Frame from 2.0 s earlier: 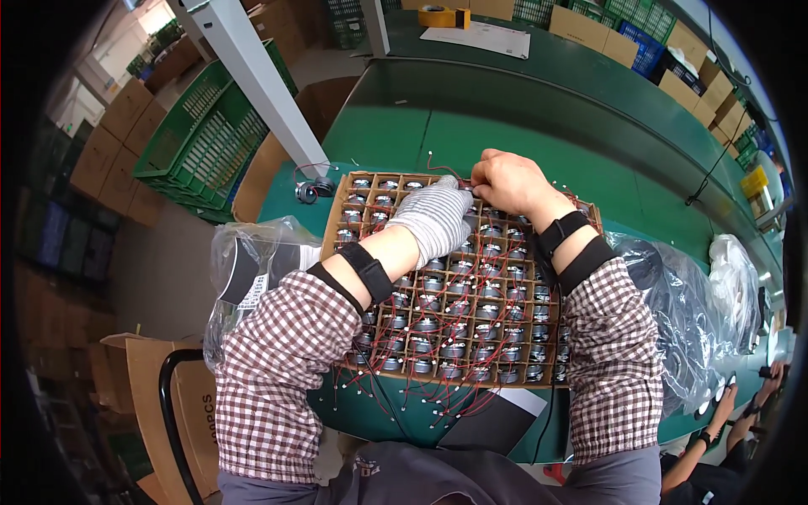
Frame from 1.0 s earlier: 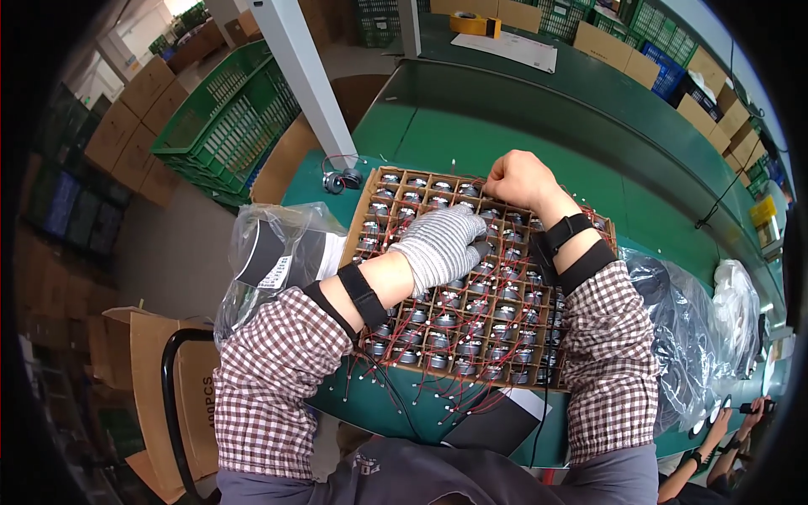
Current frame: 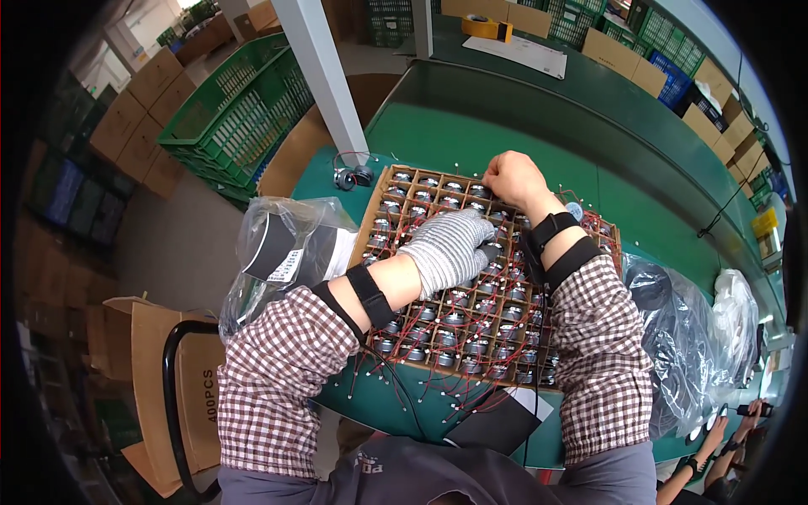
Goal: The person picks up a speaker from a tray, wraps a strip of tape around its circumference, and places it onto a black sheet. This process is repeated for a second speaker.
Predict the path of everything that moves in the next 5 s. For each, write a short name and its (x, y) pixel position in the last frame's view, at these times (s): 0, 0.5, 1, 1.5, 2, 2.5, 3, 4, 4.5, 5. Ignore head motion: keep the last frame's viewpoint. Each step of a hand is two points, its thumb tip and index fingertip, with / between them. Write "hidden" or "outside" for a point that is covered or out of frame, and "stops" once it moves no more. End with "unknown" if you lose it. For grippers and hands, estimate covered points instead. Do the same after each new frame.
small round speaker with red wire: hidden (504, 253) (458, 427) (470, 434) (480, 434) (487, 427) (483, 430) (476, 421) (470, 429) (461, 433)
thin black tape strip: hidden hidden hidden hidden hidden hidden hidden (527, 450) (477, 435) (472, 434)
left hand: (491, 253)/(483, 239) (472, 228)/(483, 246) (461, 415)/(471, 405) (464, 423)/(471, 417) (487, 442)/(486, 431) (489, 441)/(488, 426) (488, 441)/(486, 423) (475, 416)/(481, 408) (461, 429)/(477, 415) (457, 426)/(469, 412)
right hand: (484, 176)/(492, 175) (522, 191)/(519, 204) (455, 420)/(460, 415) (516, 407)/(524, 396) (505, 407)/(511, 400) (507, 403)/(513, 399) (505, 403)/(513, 400) (555, 431)/(555, 431) (479, 438)/(486, 441) (471, 438)/(479, 440)

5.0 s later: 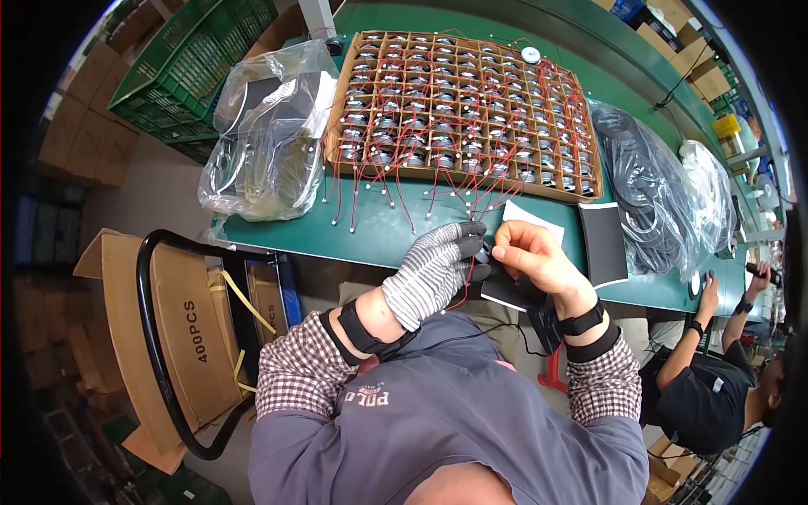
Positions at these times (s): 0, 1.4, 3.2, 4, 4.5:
small round speaker with red wire: (481, 254) (455, 236) (465, 246) (469, 255) (448, 237)
thin black tape strip: (492, 250) (486, 234) (461, 223) stops
left hand: (475, 243)/(483, 230) (461, 236)/(455, 207) (451, 238)/(464, 218) (457, 251)/(462, 215) (461, 260)/(432, 199)
right hand: (494, 252)/(502, 257) (497, 249)/(524, 252) (466, 211)/(468, 210) (482, 232)/(473, 235) (470, 234)/(481, 250)

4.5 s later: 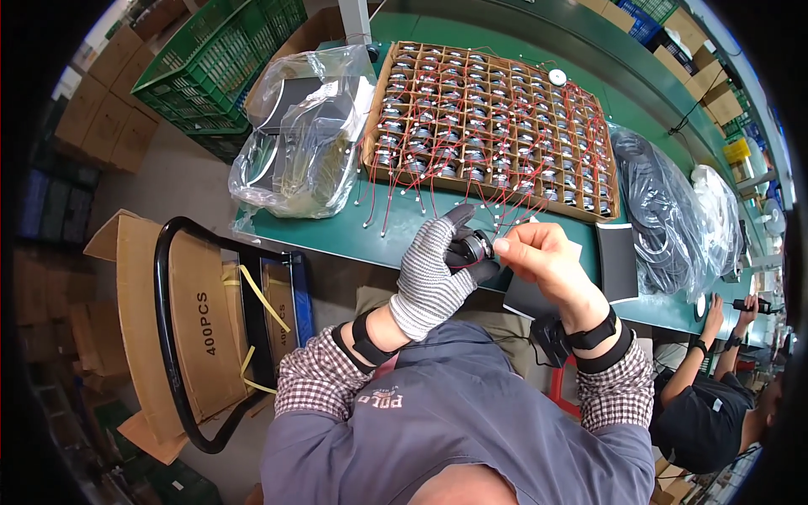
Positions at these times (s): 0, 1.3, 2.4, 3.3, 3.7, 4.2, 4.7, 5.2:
small round speaker with red wire: (476, 247) (476, 242) (508, 232) (493, 47) (490, 55) (499, 62) stops
small round speaker with red wire: hidden hidden hidden hidden (514, 72) (542, 61) (552, 71) (555, 106)
left hand: (486, 270)/(464, 210) (494, 263)/(467, 222) (514, 225)/(507, 216) (507, 52)/(496, 50) (506, 58)/(494, 59) (517, 69)/(493, 62) (505, 74)/(485, 62) (557, 87)/(553, 102)
right hand: (499, 245)/(507, 261) (494, 252)/(504, 262) (523, 202)/(499, 181) (508, 64)/(509, 61) (509, 56)/(513, 58) (552, 27)/(551, 46) (564, 36)/(561, 53) (567, 49)/(569, 75)

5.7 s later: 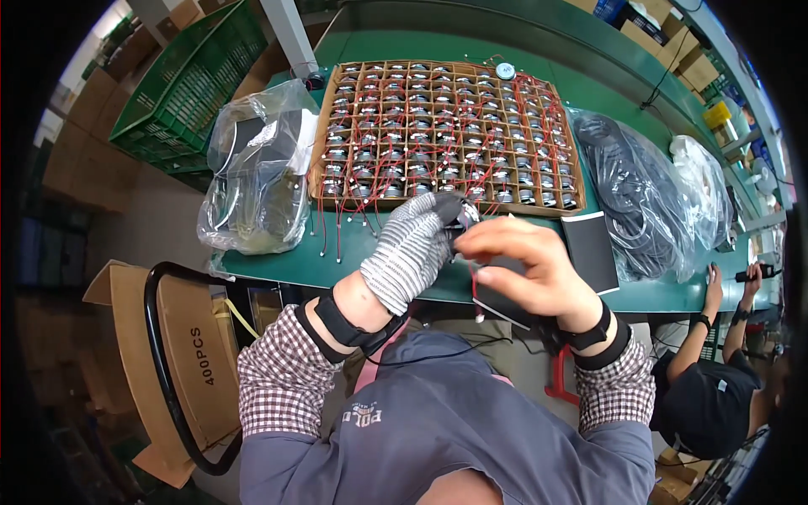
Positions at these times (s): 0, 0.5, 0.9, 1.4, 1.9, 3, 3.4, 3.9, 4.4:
small round speaker with red wire: (465, 217) (489, 278) (486, 279) (487, 273) (485, 271) (467, 267) (464, 270) (465, 271) (432, 256)
thin black tape strip: hidden hidden hidden (491, 247) (552, 238) (477, 265) (473, 267) (472, 267) (478, 235)
black tape sheet with white backing: (511, 288) (515, 285) (512, 285) (511, 285) (508, 271) (500, 279) stops
left hand: (454, 207)/(460, 203) (494, 283)/(499, 273) (495, 283)/(497, 273) (498, 281)/(495, 270) (496, 278)/(492, 265) (459, 257)/(463, 255) (454, 256)/(458, 251) (457, 263)/(461, 250) (446, 260)/(435, 233)
right hand: (483, 262)/(485, 253) (507, 255)/(511, 247) (501, 249)/(506, 244) (499, 248)/(504, 243) (582, 208)/(577, 212) (484, 268)/(492, 271) (478, 268)/(486, 271) (476, 270)/(485, 271) (517, 247)/(530, 257)

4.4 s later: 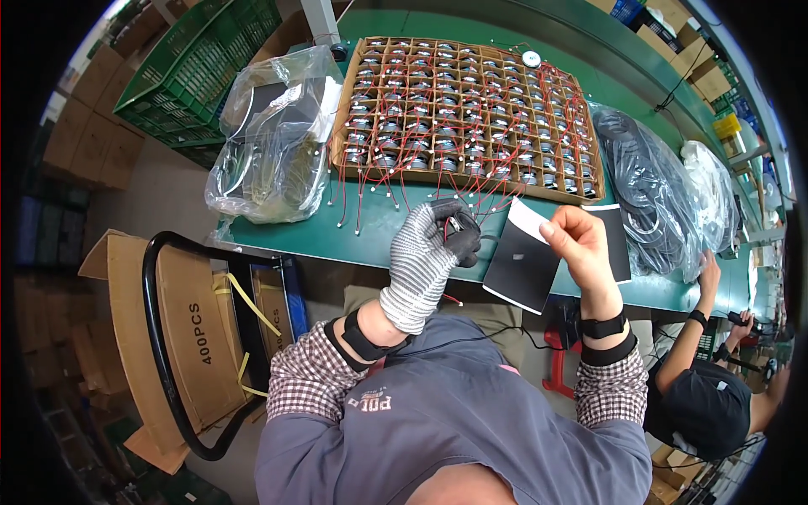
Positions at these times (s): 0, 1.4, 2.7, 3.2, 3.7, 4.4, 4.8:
small round speaker with red wire: (457, 231) (465, 229) (478, 253) (462, 238) (459, 239) (456, 236) (475, 214)
thin black tape strip: (504, 212) (493, 212) (480, 234) (485, 220) (474, 235) (468, 235) hidden
left hand: (472, 235)/(461, 207) (460, 232)/(468, 209) (463, 239)/(485, 218) (479, 253)/(453, 200) (482, 261)/(448, 200) (476, 254)/(443, 201) (491, 219)/(472, 182)
right hand: (542, 227)/(552, 239) (511, 207)/(521, 213) (493, 252)/(476, 237) (497, 227)/(494, 230) (481, 240)/(486, 247) (480, 241)/(485, 242) (491, 203)/(471, 165)

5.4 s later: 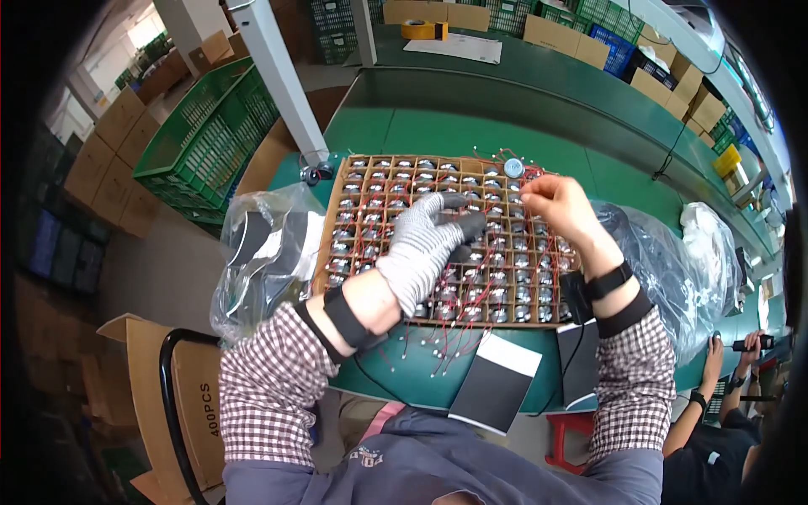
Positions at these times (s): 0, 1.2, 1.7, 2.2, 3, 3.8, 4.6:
small round speaker with red wire: (462, 217) (464, 167) hidden hidden hidden hidden hidden
small round speaker with red wire: hidden (495, 166) (499, 162) (494, 164) (485, 168) (441, 293) (452, 374)
left hand: (479, 223)/(468, 208) (474, 165)/(458, 157) (480, 166)/(462, 155) (487, 171)/(476, 150) (497, 176)/(490, 164) (457, 311)/(440, 283) (456, 377)/(454, 358)
right hand: (517, 198)/(515, 196) (495, 142)/(497, 146) (511, 129)/(509, 136) unknown

